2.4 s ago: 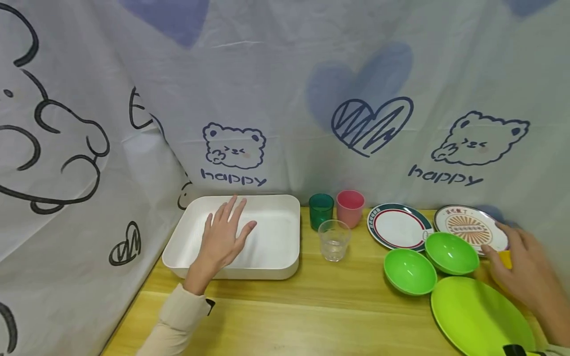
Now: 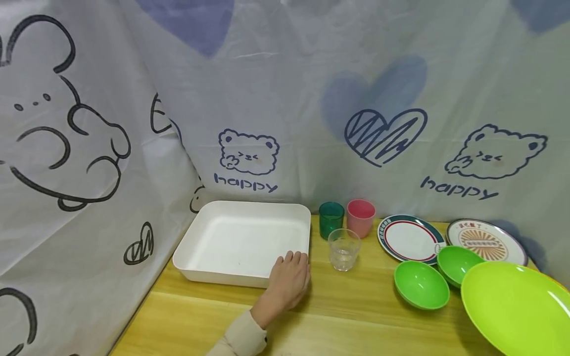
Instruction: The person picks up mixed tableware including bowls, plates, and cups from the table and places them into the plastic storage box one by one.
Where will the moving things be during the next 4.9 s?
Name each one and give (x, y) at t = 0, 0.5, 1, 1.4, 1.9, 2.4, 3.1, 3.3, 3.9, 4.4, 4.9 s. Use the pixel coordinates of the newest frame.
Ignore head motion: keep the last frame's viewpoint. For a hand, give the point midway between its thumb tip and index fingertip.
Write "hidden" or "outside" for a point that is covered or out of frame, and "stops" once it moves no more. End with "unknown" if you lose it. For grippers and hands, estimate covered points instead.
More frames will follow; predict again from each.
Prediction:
lime green plate: hidden (483, 272) (451, 249) (420, 240) (393, 236) (375, 238) (344, 240) (340, 241) (299, 236) (258, 242) (236, 249)
left hand: (303, 261) (303, 261) (303, 261) (303, 261) (304, 261) (304, 259) (312, 224) (308, 228) (273, 224) (235, 232) (214, 238)

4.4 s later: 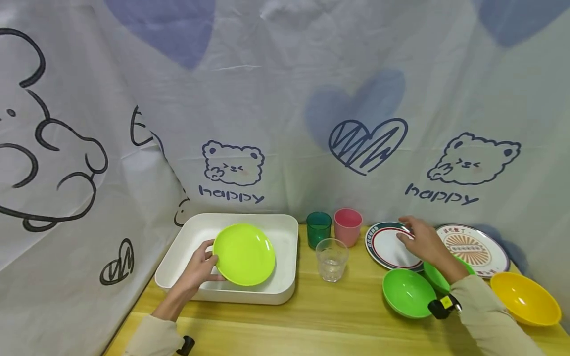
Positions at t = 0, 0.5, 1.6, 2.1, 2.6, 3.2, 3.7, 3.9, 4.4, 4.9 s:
lime green plate: (244, 254) (222, 262) (213, 264) stops
white plate with teal and red rim: (396, 245) (396, 245) hidden hidden (418, 225) (455, 229) (476, 237) (475, 237) (454, 231) (434, 230)
left hand: (221, 245) (198, 252) (192, 256) (195, 252) (217, 227) (228, 209) (214, 205) (217, 206) (234, 209) (247, 211)
right hand: (391, 225) (400, 232) unknown

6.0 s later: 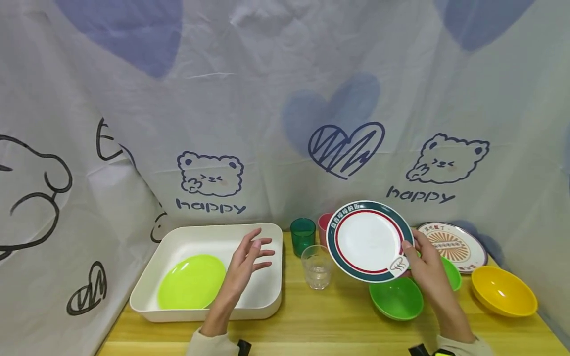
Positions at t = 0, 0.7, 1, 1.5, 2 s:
white plate with teal and red rim: (370, 241) (336, 257) (327, 264) (322, 268) (306, 263)
left hand: (261, 231) (282, 239) (288, 243) (289, 248) (277, 243)
right hand: (396, 231) (360, 239) (351, 242) (345, 245) (360, 241)

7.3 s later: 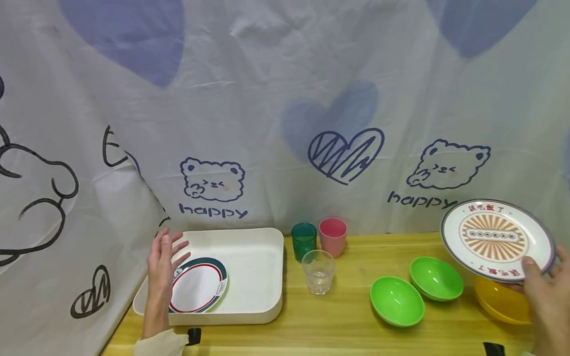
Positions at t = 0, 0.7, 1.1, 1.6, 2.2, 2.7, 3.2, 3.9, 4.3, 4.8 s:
white plate with orange sunburst: (497, 240) (472, 237) (454, 235) (429, 235) (405, 238) (383, 243) (364, 250) (338, 265) (328, 275) (321, 279)
left hand: (173, 228) (189, 229) (203, 229) (214, 229) (231, 231) (245, 234) (261, 239) (284, 249) (291, 254) (289, 257)
right hand: (531, 248) (500, 242) (483, 237) (456, 234) (431, 231) (409, 232) (389, 235) (361, 244) (348, 250) (345, 253)

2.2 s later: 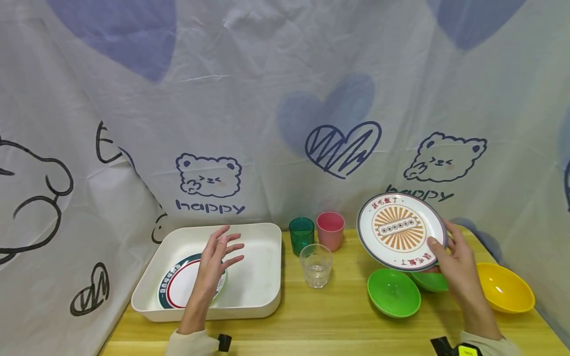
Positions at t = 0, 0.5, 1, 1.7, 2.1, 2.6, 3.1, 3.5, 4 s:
white plate with orange sunburst: (402, 231) (380, 237) (361, 244) (335, 259) (325, 269) (318, 273) (282, 255) (254, 248) (214, 252)
left hand: (229, 227) (243, 230) (259, 234) (282, 244) (289, 249) (287, 252) (255, 240) (229, 235) (191, 240)
right hand: (428, 225) (406, 226) (386, 229) (358, 238) (346, 245) (342, 248) (365, 248) (373, 258) (372, 263)

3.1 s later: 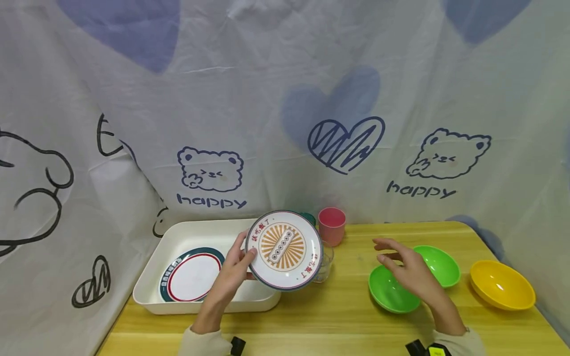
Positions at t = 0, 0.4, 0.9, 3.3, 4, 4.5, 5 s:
white plate with orange sunburst: (284, 250) (256, 244) (216, 247) (192, 276) stops
green bowl: (394, 289) (394, 289) (394, 289) (394, 249) (392, 239) (386, 240) (371, 244)
left hand: (257, 236) (231, 230) (193, 235) (182, 250) (216, 225) (230, 226) (252, 231)
right hand: (367, 244) (374, 255) (373, 260) (403, 235) (403, 226) (399, 227) (383, 229)

